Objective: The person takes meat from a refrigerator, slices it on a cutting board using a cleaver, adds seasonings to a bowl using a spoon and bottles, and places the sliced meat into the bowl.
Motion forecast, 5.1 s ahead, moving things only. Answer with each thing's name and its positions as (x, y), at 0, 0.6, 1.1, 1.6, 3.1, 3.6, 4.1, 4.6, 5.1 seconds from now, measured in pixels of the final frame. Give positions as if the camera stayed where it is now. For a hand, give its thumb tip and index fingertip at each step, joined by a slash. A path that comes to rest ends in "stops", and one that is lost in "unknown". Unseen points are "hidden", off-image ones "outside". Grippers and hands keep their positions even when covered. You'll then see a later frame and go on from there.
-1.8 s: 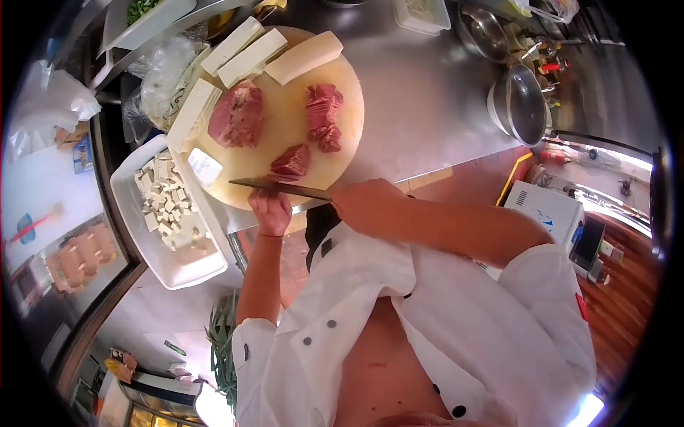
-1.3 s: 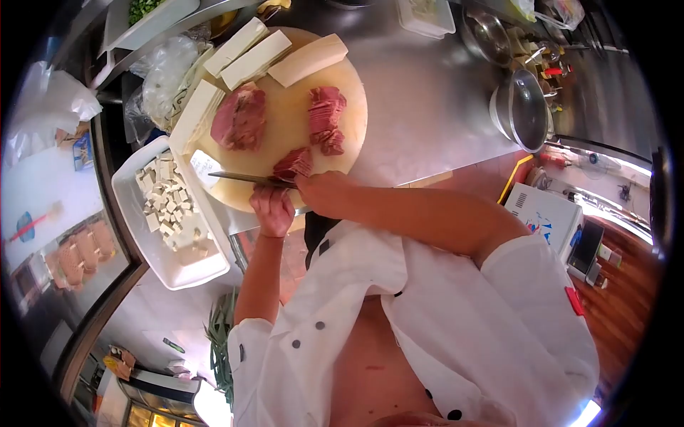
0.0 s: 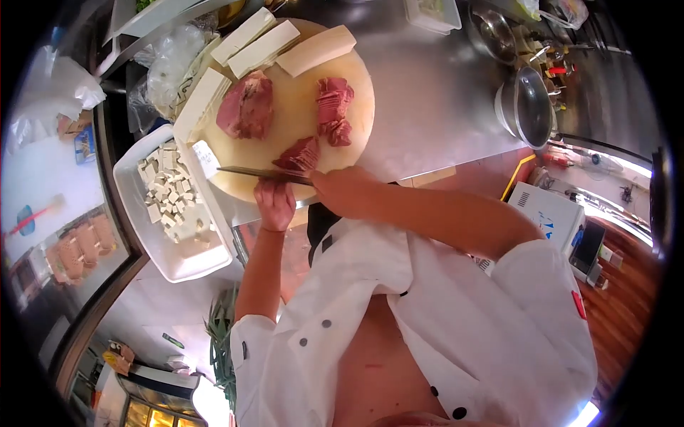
cleaver with wooden handle: (269, 174) (277, 174) (273, 178) (283, 179) (287, 187) (265, 178) (277, 174) (258, 174) (298, 163)
right hand: (322, 194)/(329, 189) (332, 196)/(330, 187) (328, 195)/(331, 188) (340, 202)/(337, 193) (351, 210)/(352, 202) (320, 197)/(320, 190) (323, 190)/(330, 185) (305, 188)/(310, 181) (336, 178)/(346, 174)

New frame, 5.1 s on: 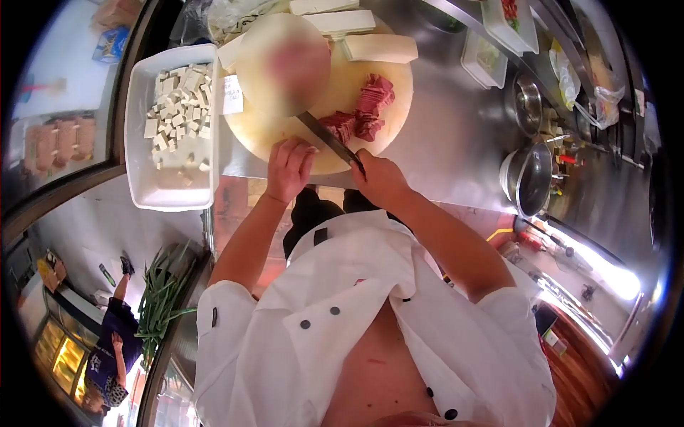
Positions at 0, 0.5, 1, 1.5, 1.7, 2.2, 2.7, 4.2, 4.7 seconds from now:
cleaver with wooden handle: (324, 136) (315, 148) (307, 141) (289, 126) (312, 145) (290, 127) (341, 157) (286, 121) (302, 133)
left hand: (311, 153)/(311, 147) (306, 153)/(306, 145) (306, 152)/(306, 145) (302, 150)/(302, 144) (301, 149)/(301, 143) (302, 149)/(302, 143) (298, 150)/(300, 144) (297, 146)/(297, 138) (298, 145)/(300, 135)
right hand: (354, 164)/(363, 164) (364, 190)/(373, 190) (350, 183)/(357, 180) (326, 159)/(331, 156) (349, 180)/(353, 176) (328, 161)/(331, 157) (377, 198)/(382, 197) (330, 164)/(329, 155) (340, 173)/(341, 165)

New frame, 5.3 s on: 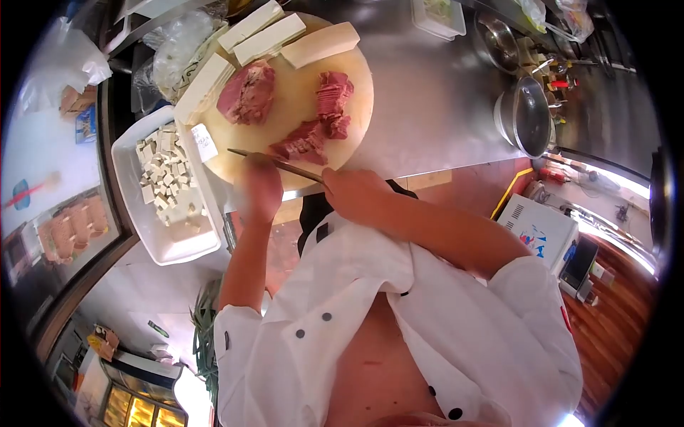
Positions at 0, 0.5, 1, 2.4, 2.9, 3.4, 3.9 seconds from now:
cleaver with wooden handle: (280, 164) (285, 151) (249, 135) (279, 153) (239, 139) (264, 110) (403, 128)
small piece of raw red meat: (299, 144) (299, 142) (296, 140) (297, 141) (295, 140) (283, 150) (320, 135)
left hand: (269, 169)/(268, 161) (274, 167)/(271, 160) (273, 165)/(269, 160) (272, 165)/(271, 159) (270, 164)/(268, 159) (268, 164)/(263, 158) (337, 150)/(301, 118)
right hand: (329, 189)/(336, 184) (334, 189)/(342, 185) (311, 175)/(309, 169) (324, 180)/(330, 176) (299, 171)/(301, 166) (312, 143)/(321, 143) (408, 163)/(411, 174)

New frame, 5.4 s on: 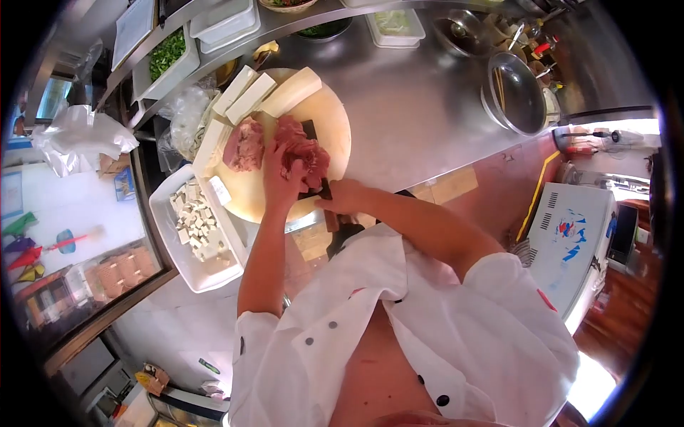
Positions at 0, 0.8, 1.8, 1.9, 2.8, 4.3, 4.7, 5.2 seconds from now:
cleaver with wooden handle: (310, 162) (342, 159) stops
pile of raw meat slices: (301, 153) (336, 139) stops
large steel mixing bowl: (514, 94) (514, 94) (514, 94) (514, 94) (514, 94) (534, 94) stops
pair of wooden chopsticks: (499, 90) (499, 90) (502, 98) (503, 98) (472, 85) (510, 110) (518, 112) (513, 115)
left hand: (301, 162)/(287, 143) (526, 114)/(529, 108) (512, 111)/(511, 111) (513, 111)/(513, 111) (491, 70)/(481, 71) (518, 94)/(508, 95) (525, 96)/(515, 93) (521, 101)/(511, 100)
right hand: (323, 204)/(335, 195) (514, 181)/(514, 187) (536, 188)/(532, 194) (534, 196)/(530, 204) (530, 201)/(525, 207) (534, 67)/(533, 67) (544, 78)/(543, 75) (547, 81)/(545, 80)

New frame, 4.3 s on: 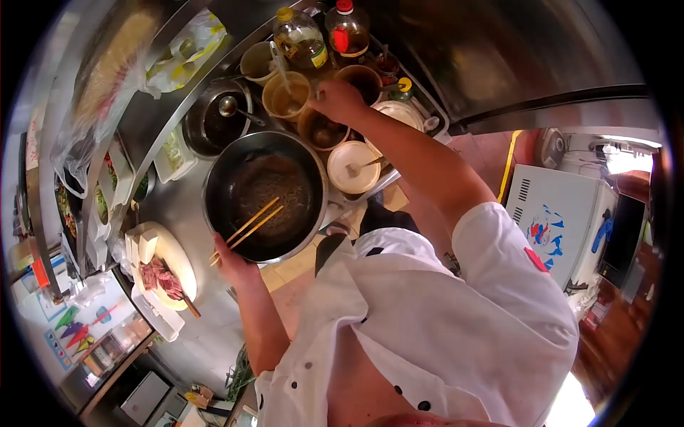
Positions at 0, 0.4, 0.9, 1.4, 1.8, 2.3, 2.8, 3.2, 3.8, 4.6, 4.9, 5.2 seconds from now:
large steel mixing bowl: (265, 197) (268, 198) (266, 204) (265, 209) (264, 211) (263, 211) (263, 213) (261, 207) (256, 204) (264, 198) stops
long metal seasoning spoon: (324, 115) (335, 117) (338, 120) (340, 126) (339, 125) (337, 127) (343, 125) (341, 128) (341, 125) (336, 130) (341, 126) (346, 127)
left hand: (214, 237)/(222, 228) (218, 238)/(225, 225) (218, 245)/(224, 235) (218, 250)/(224, 237) (218, 251)/(224, 240) (217, 250)/(223, 242) (217, 249)/(224, 241) (215, 239)/(222, 232) (211, 234)/(220, 228) (216, 226)/(223, 216) stops
right hand: (310, 104)/(322, 96) (337, 110)/(341, 101) (344, 112)/(346, 110) (347, 128)/(342, 124) (346, 123)/(348, 118) (343, 131)/(344, 127) (357, 119)/(356, 115) (344, 139)/(340, 132) (353, 123)/(354, 121) (340, 140)/(337, 133) (346, 129)/(349, 125) (354, 129)/(357, 126)

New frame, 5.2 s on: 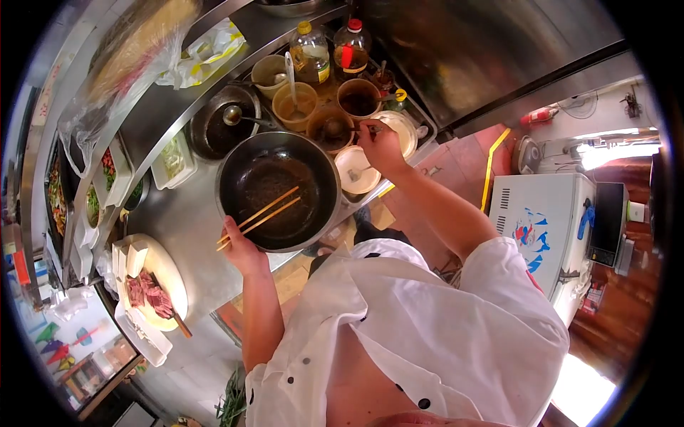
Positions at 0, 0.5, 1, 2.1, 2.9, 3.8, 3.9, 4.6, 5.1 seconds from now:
large steel mixing bowl: (278, 191) (278, 192) (282, 191) (283, 191) (271, 194) (243, 244) (243, 250) (222, 244) (236, 239)
pair of wooden chopsticks: (258, 219) (261, 217) (264, 219) (269, 225) (259, 236) (249, 288) (250, 293) (220, 283) (231, 271)
long metal seasoning spoon: (352, 130) (313, 159) (379, 118) (347, 138) (348, 135) (333, 135) (333, 135) hidden hidden
oil bottle with yellow cap: (310, 54) (310, 54) (310, 54) (310, 54) (310, 54) (310, 54) (315, 41) (279, 147) (259, 168)
left hand: (226, 220)/(234, 212) (229, 217)/(236, 217) (232, 218)/(239, 219) (238, 219)/(244, 227) (232, 228)/(231, 225) (226, 294)/(222, 286) (227, 301)/(220, 292) (191, 282)/(193, 277) (206, 266)/(206, 262)
right hand: (362, 128)/(364, 127) (350, 195)/(335, 187) (400, 129)/(397, 125) (375, 144)/(370, 136) (358, 138)/(357, 131) (279, 48)/(293, 48) (292, 39)/(301, 41) (242, 219)/(249, 205) (247, 172)/(247, 193)

